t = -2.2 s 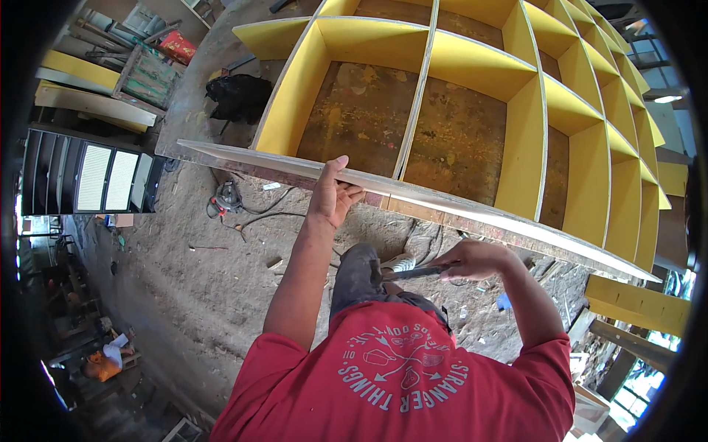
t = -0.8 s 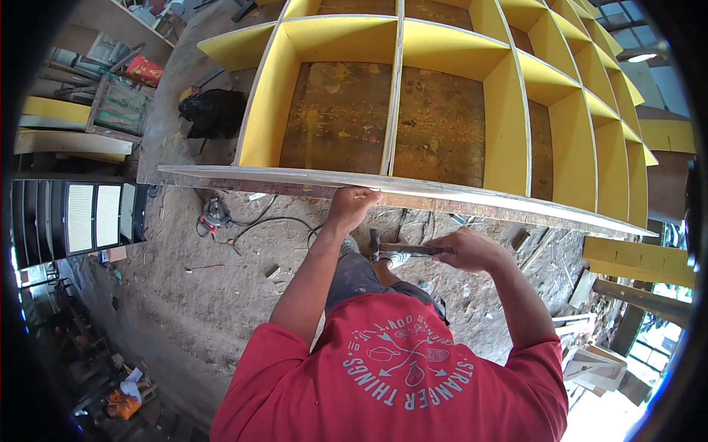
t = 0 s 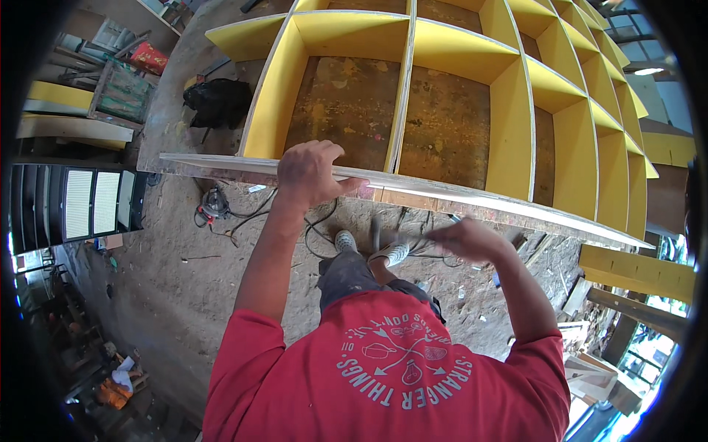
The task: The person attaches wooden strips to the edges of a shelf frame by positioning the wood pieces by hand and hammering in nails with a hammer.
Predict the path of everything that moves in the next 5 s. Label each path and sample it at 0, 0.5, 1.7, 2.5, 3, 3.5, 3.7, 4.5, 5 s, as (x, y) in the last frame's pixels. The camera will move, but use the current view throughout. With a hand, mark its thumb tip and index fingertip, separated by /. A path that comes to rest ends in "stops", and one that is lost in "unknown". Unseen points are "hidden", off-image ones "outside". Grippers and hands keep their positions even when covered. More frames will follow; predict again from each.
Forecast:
metal hammer: (403, 235) (393, 265) (343, 253) (354, 207) (334, 256) (353, 206) (343, 246) (359, 211) (360, 205)
left hand: (362, 183)/(339, 157) (355, 185)/(336, 163) (356, 176)/(360, 165) (357, 176)/(360, 163) (356, 178)/(361, 164) (358, 173)/(359, 160) (358, 177)/(361, 165) (356, 176)/(358, 165) (354, 180)/(352, 171)
right hand: (434, 249)/(425, 236) (428, 277)/(419, 263) (330, 237)/(325, 219) (335, 206)/(324, 196) (331, 231)/(325, 216) (335, 196)/(325, 188) (335, 216)/(331, 206) (336, 202)/(325, 199) (333, 190)/(327, 186)

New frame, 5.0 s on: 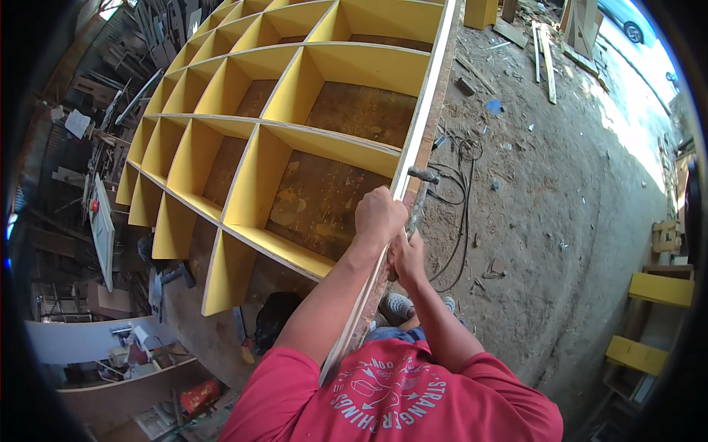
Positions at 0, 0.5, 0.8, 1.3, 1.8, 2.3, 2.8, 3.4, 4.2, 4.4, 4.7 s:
metal hammer: (418, 202) (441, 203) (476, 149) (415, 24) (399, 34) (354, 112) (424, 137) (525, 95) (493, 34) (479, 20) outside
black plastic bag: (275, 318) (275, 318) (275, 318) (275, 318) (275, 318) (288, 321) (243, 331) (278, 77) (360, 133) (360, 138) (364, 137)
left hand: (395, 200)/(387, 203) (405, 202)/(396, 206) (408, 206)/(400, 212) (348, 160)/(377, 158) (323, 185)/(366, 178) (278, 346)/(279, 351) (211, 346)/(220, 331) (209, 41)/(214, 33) (376, 143)/(365, 147) (378, 147)/(368, 145) (375, 139)/(365, 140)
right hand: (401, 224)/(395, 232) (443, 230)/(439, 239) (464, 172)/(463, 184) (414, 65)/(414, 61) (407, 66)/(409, 66) (375, 157)/(378, 158) (435, 201)/(437, 201) (521, 133)/(519, 138) (500, 59)/(502, 64) (487, 40)/(489, 46) (456, 22)/(456, 26)

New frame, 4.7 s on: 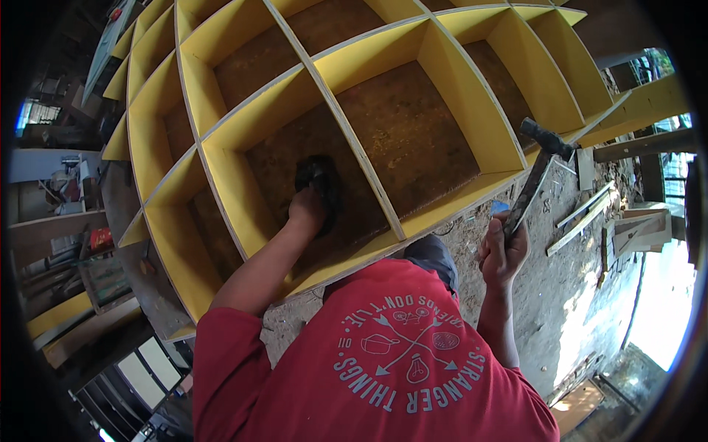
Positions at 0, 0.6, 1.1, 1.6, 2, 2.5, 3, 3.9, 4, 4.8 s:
metal hammer: (532, 180) (519, 116) (506, 111) (506, 114) (508, 114) (503, 114) (457, 166) (468, 233) (474, 243) (451, 277)
black plastic bag: (317, 188) (316, 192) (314, 197) (310, 201) stops
small bunch of nails: hidden hidden hidden (314, 204) (428, 160) (415, 157) stops
steel nail: hidden hidden hidden hidden hidden hidden (398, 265) (403, 239) stops
left hand: (319, 205)/(315, 192) (318, 203)/(309, 188) (298, 204)/(298, 200) (301, 198)/(305, 200) (426, 159)/(428, 158) (422, 165)/(422, 156) (393, 271)/(392, 266) (404, 238)/(406, 238) stops
right hand: (496, 221)/(495, 218) (496, 159)/(496, 157) (489, 160)/(491, 156) (487, 158)/(490, 156) (485, 156)/(488, 157) (484, 157)/(487, 158) (489, 211)/(483, 197) (490, 263)/(496, 249) (500, 266)/(503, 247) (482, 274)/(469, 261)

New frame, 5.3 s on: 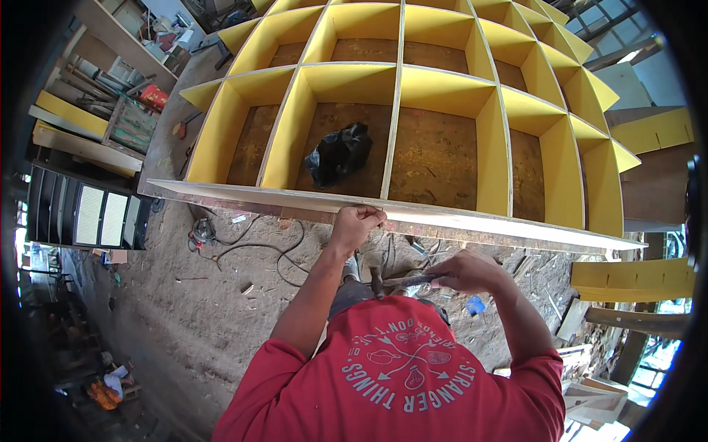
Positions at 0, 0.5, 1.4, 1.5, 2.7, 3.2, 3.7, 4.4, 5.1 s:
metal hammer: (405, 281) (406, 272) (409, 264) (408, 268) (398, 267) (395, 263) (406, 277) (406, 256) (402, 264)
left hand: (382, 216)/(384, 215) (383, 214)/(384, 213) (368, 225)/(362, 214) (369, 226)/(366, 220) (363, 217)/(368, 210) (365, 219)/(387, 206) (364, 209)/(386, 198) stops
right hand: (436, 281)/(428, 272) (437, 277)/(429, 269) (425, 279)/(429, 277) (415, 277)/(421, 277) (404, 278)/(408, 280) (406, 282)/(411, 284) (431, 293)/(431, 279) (433, 274)/(429, 261) (433, 270)/(429, 258)

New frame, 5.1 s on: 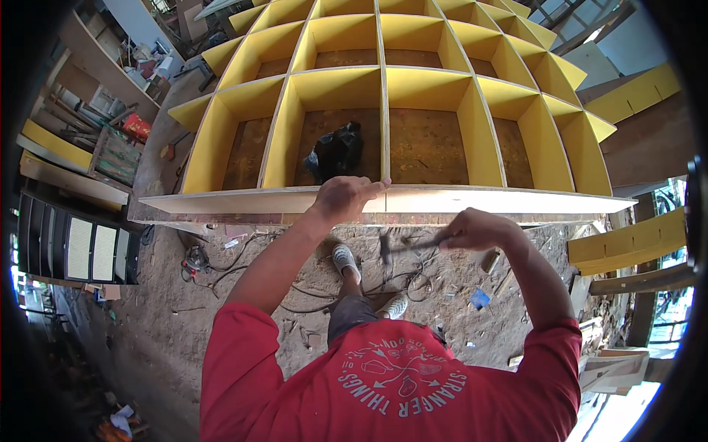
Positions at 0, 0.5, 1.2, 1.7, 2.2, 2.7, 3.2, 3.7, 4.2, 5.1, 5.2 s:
metal hammer: (413, 246) (412, 271) (417, 228) (413, 229) (415, 228) (446, 225) (374, 263) (347, 245) (354, 219) (343, 257) (351, 229)
left hand: (371, 197)/(388, 182) (372, 196)/(386, 183) (381, 197)/(387, 182) (381, 200)/(387, 180) (381, 199)/(387, 182) (369, 193)/(387, 175) (388, 172)/(395, 175) (392, 178)/(395, 179) stops
right hand: (444, 246)/(437, 237) (442, 271)/(434, 263) (447, 235)/(439, 224) (443, 238)/(435, 225) (448, 246)/(442, 234) (433, 255)/(432, 251) (360, 268)/(347, 255) (337, 246)/(331, 233) (336, 226)/(329, 219) (336, 258)/(332, 244) (336, 223)/(327, 215)

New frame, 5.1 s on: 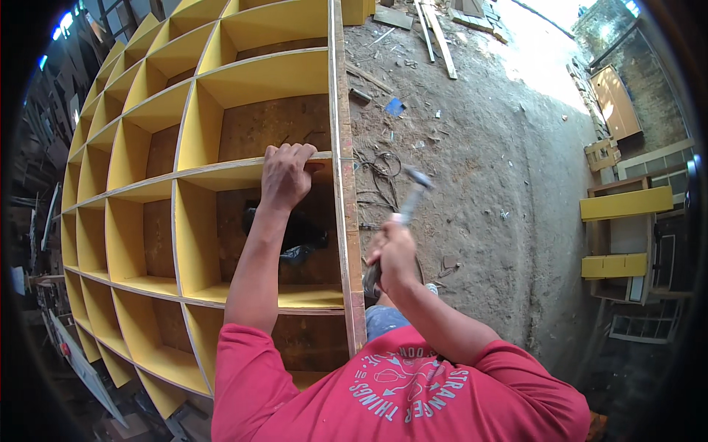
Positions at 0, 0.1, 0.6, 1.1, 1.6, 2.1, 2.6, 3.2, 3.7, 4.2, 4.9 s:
metal hammer: (407, 207) (379, 199) (432, 200) (391, 188) (438, 199) (358, 168) (373, 192) (423, 202) (378, 190) (415, 197) (367, 193)
left hand: (316, 163)/(313, 154) (316, 164)/(313, 155) (318, 163)/(314, 153) (312, 162)/(312, 153) (323, 159)/(316, 154) (317, 157)/(313, 149) (310, 159)/(315, 155) (307, 159)/(315, 155) (318, 158)/(326, 152) stops
right hand: (409, 214)/(393, 222) (373, 216)/(363, 229) (423, 203)/(408, 210) (389, 208)/(380, 225) (427, 198)/(411, 206) (380, 200)/(399, 199) (392, 207)/(379, 219) (416, 204)/(401, 210) (379, 212)/(368, 225) (401, 205)/(390, 217) (362, 216)/(362, 232)

